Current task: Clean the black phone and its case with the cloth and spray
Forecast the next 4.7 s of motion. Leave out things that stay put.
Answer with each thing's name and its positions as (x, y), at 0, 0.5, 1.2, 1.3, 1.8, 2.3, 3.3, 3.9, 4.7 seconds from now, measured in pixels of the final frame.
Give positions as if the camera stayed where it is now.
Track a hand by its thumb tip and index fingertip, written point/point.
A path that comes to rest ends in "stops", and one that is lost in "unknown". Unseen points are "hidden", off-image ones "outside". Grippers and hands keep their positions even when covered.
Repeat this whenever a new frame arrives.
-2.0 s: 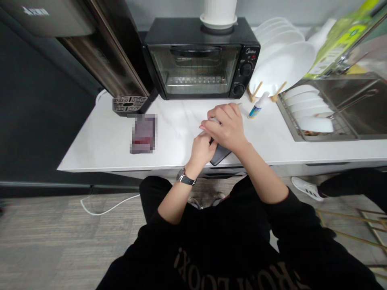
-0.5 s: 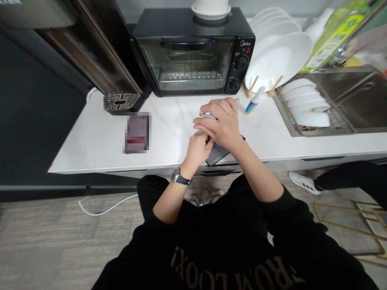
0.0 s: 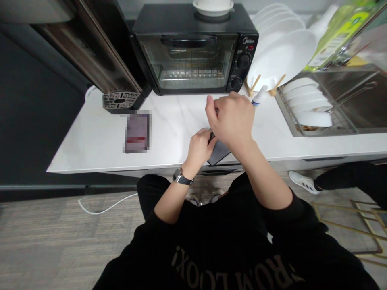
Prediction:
black smartphone: (213, 131) (226, 131) (231, 135) (230, 137) (231, 135) (225, 139) (229, 138) (232, 136) (228, 138)
light gray cleaning cloth: (225, 122) (239, 129) (250, 135) (246, 130) (251, 125) (236, 130) (232, 132) (233, 131) (235, 129)
left hand: (215, 136)/(214, 142) (216, 136)/(221, 129) (218, 137)/(224, 128) (220, 138)/(223, 131) (228, 148)/(222, 127) (222, 146)/(222, 121) (223, 145)/(222, 119) (217, 143)/(222, 117) (222, 151)/(213, 112)
right hand: (209, 96)/(210, 113) (231, 130)/(228, 125) (249, 126)/(241, 130) (254, 125)/(243, 127) (257, 123)/(247, 118) (220, 149)/(225, 132) (214, 155)/(225, 132) (208, 161)/(210, 142) (220, 147)/(230, 127)

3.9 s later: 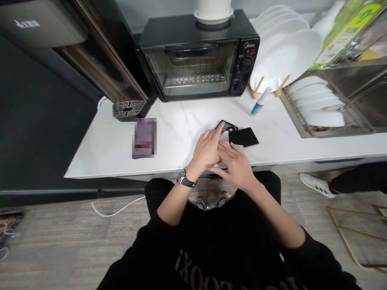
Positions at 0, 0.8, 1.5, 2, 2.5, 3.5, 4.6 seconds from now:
light gray cleaning cloth: (238, 134) (240, 132) (224, 142) (226, 140) (228, 139) (235, 134) (234, 133)
left hand: (222, 147)/(227, 121) (228, 155)/(217, 116) (223, 151)/(218, 117) (224, 152)/(222, 118) (225, 153)/(224, 119) (226, 154)/(224, 120) (227, 152)/(221, 119)
right hand: (213, 165)/(214, 146) (225, 151)/(235, 130) (213, 166)/(215, 145) (212, 167)/(217, 143) (215, 167)/(219, 143) (223, 156)/(228, 135) (218, 156)/(227, 134)

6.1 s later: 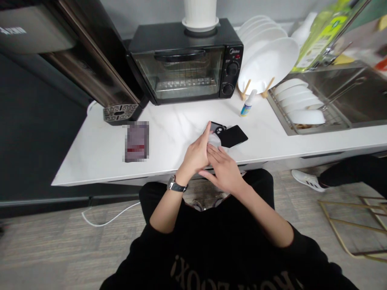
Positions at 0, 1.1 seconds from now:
black smartphone: (227, 139) (200, 148)
light gray cleaning cloth: (214, 142) (244, 133)
left hand: (214, 153)/(210, 122) (201, 161)/(200, 149)
right hand: (204, 166)/(207, 145) (243, 141)/(233, 127)

